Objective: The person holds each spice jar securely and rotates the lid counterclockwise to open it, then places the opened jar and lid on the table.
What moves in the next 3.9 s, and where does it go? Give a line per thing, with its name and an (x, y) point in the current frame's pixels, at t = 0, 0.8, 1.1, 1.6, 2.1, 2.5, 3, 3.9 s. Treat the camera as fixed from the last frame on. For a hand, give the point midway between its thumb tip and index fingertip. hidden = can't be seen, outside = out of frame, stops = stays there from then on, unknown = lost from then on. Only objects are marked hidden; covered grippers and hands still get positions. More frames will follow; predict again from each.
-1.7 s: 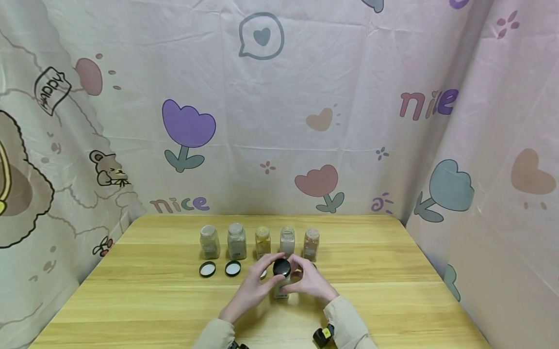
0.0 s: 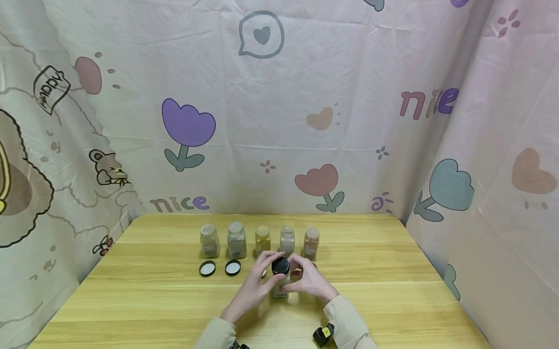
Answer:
black jar lid: (280, 267) (273, 262) (273, 262) (275, 267) (278, 274) (279, 277) (283, 280) (289, 289)
glass jar of pale green spice: (281, 284) (283, 281) (286, 281) (290, 284) (298, 286) (305, 287) (316, 284) (337, 272)
left hand: (280, 267) (273, 264) (273, 265) (274, 273) (278, 278) (278, 282) (284, 285) (290, 296)
right hand: (276, 284) (278, 285) (279, 286) (284, 288) (294, 290) (302, 291) (313, 289) (333, 277)

